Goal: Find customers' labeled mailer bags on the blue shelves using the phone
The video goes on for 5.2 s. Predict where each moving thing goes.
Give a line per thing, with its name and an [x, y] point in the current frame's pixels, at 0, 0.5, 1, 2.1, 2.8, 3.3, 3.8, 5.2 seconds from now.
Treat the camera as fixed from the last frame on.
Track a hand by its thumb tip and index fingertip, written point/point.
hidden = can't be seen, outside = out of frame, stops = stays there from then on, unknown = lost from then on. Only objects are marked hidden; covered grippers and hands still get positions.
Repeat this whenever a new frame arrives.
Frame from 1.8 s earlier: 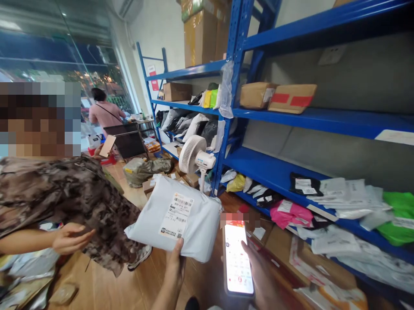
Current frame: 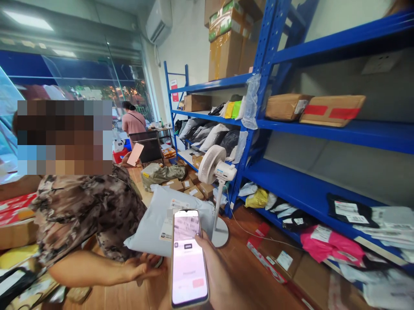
smartphone: [189, 257] [197, 248] [180, 232] [126, 188] [83, 212] [78, 218] [80, 218] [67, 212]
large pale grey mailer bag: hidden [158, 216] [145, 172] hidden hidden hidden hidden hidden
right hand: [194, 233]/[189, 228] [198, 212]/[193, 224] [185, 204]/[179, 213] [125, 170]/[113, 182] [80, 185]/[55, 206] [53, 199]/[59, 204] [63, 201]/[63, 204] [77, 206]/[62, 210]

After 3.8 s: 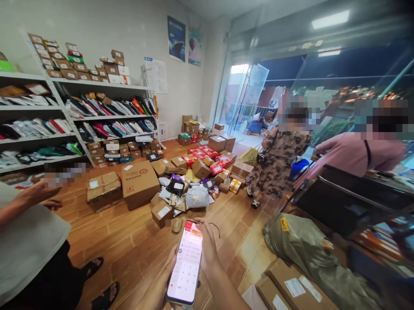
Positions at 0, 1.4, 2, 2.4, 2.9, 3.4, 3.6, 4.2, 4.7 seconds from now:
smartphone: [186, 262] [184, 248] [183, 251] [183, 251] [184, 252] [182, 252] stops
left hand: [175, 255]/[179, 238] [175, 264]/[171, 232] [173, 270]/[168, 234] [174, 268]/[171, 234] [171, 265]/[170, 237] [171, 266]/[172, 236] [170, 266]/[170, 237] [171, 264]/[169, 234] [171, 264]/[164, 235]
right hand: [196, 225]/[196, 222] [191, 262]/[185, 238] [188, 267]/[184, 239] [188, 268]/[185, 242] [193, 231]/[188, 242] [198, 253]/[201, 228] [197, 266]/[194, 237] [199, 265]/[192, 240] [199, 260]/[192, 239]

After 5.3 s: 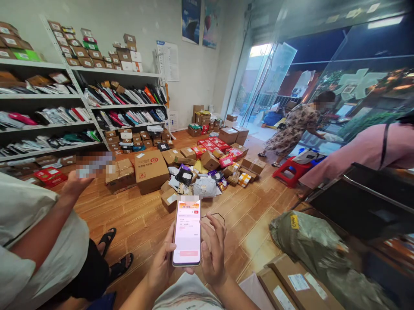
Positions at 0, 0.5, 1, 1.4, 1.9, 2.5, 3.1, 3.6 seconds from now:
right hand: [205, 242]/[200, 224] [205, 242]/[201, 224] [198, 238]/[193, 214] [201, 235]/[194, 214] [192, 236]/[188, 221] [190, 248]/[188, 223] [201, 218]/[192, 222] [200, 248]/[199, 224]

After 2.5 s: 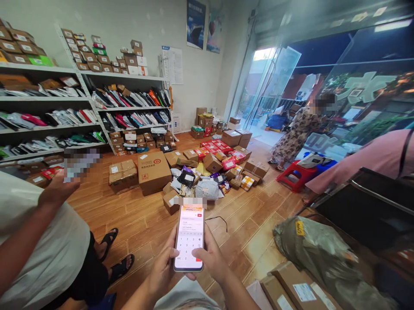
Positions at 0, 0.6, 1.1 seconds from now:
right hand: [193, 251]/[191, 225] [204, 220]/[195, 224] [202, 251]/[201, 226]

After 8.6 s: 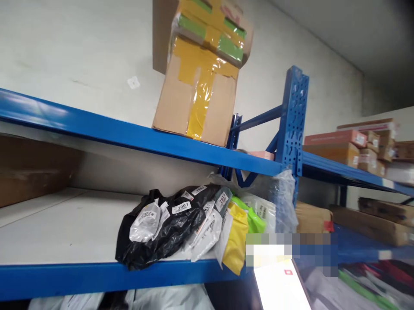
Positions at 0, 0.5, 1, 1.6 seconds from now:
smartphone: hidden [289, 283] [268, 262] [242, 244]

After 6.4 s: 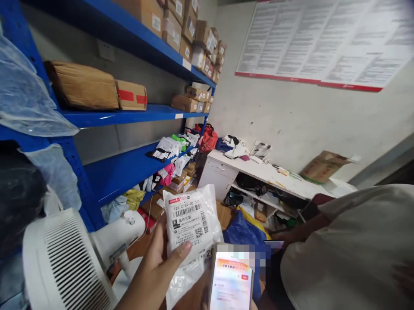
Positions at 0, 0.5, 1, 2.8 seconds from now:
small white mailer bag labeled 2002: [191, 237] [212, 239] [203, 242] [202, 246]
left hand: [187, 235]/[169, 209] [206, 234]/[189, 214] [196, 226]/[186, 216] [195, 237]/[182, 219]

